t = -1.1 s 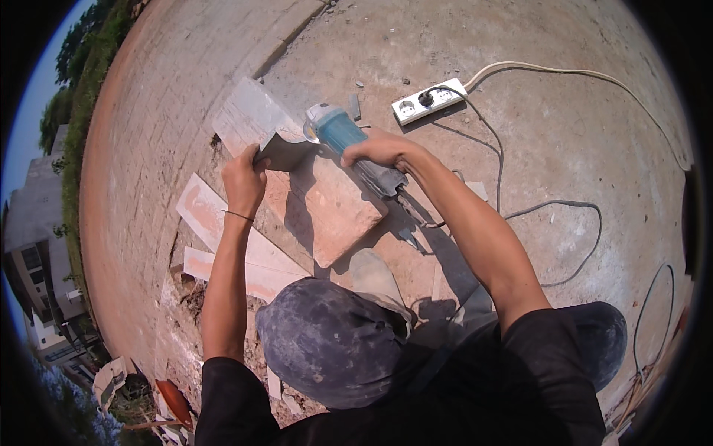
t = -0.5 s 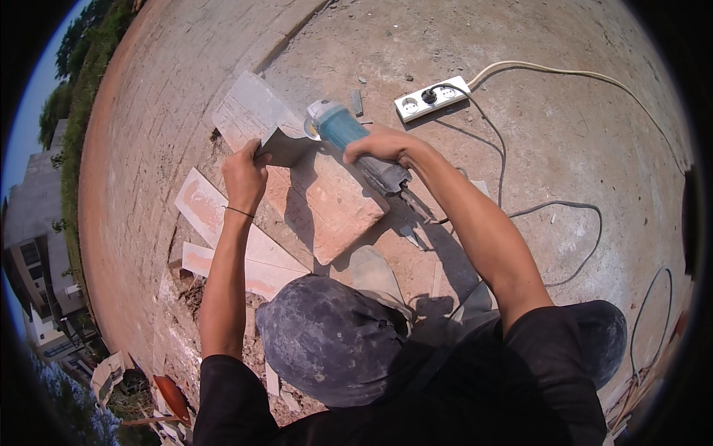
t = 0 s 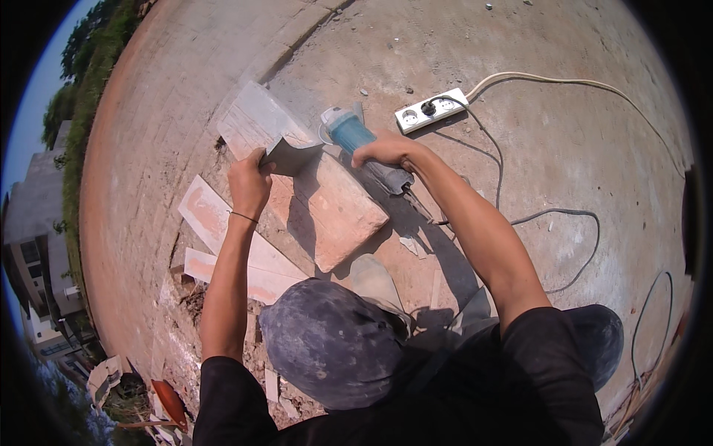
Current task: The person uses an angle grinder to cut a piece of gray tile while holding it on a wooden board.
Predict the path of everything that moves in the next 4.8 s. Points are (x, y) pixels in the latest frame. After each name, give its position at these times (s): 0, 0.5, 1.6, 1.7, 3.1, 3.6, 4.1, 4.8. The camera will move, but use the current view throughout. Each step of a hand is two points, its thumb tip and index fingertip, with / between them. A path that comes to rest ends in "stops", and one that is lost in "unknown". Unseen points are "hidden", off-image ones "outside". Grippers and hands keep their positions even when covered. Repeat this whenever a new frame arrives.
teal angle grinder: (360, 144) (353, 149) (358, 148) (359, 147) (354, 151) (345, 151) (356, 147) (348, 148)
right hand: (355, 165)/(362, 158) (351, 169)/(358, 165) (355, 169)/(361, 160) (355, 169)/(361, 160) (353, 172)/(356, 166) (344, 172)/(346, 163) (354, 170)/(358, 162) (344, 169)/(348, 161)

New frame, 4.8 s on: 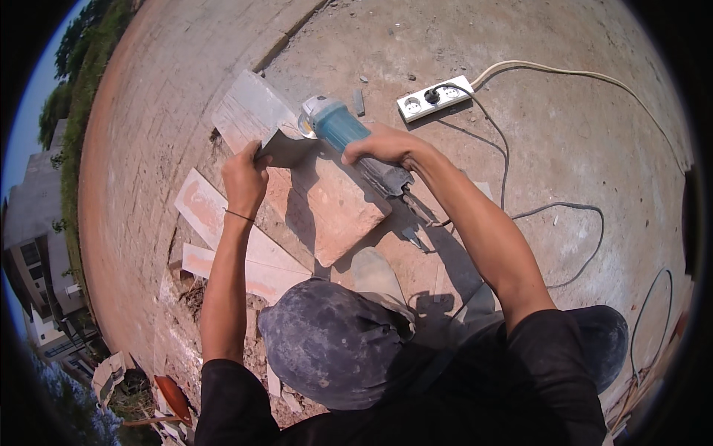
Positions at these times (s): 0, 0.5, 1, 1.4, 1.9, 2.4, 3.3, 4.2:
teal angle grinder: (351, 138) (351, 143) (391, 95) (403, 93) (412, 92) (431, 92) (425, 93) (360, 146)
gray tile piece with curved edge: (286, 148) (287, 150) (266, 173) (274, 189) (281, 184) (295, 187) (299, 157) (283, 136)
left hand: (264, 157)/(261, 145) (265, 159)/(260, 147) (258, 197)/(256, 196) (280, 212)/(281, 220) (281, 198)/(268, 195) (302, 191)/(256, 166) (280, 162)/(273, 155) (270, 134)/(261, 132)
right hand: (347, 160)/(350, 151) (347, 164)/(348, 153) (383, 113)/(391, 106) (400, 107)/(403, 108) (409, 105)/(411, 108) (427, 102)/(428, 104) (417, 110)/(419, 105) (353, 167)/(353, 153)

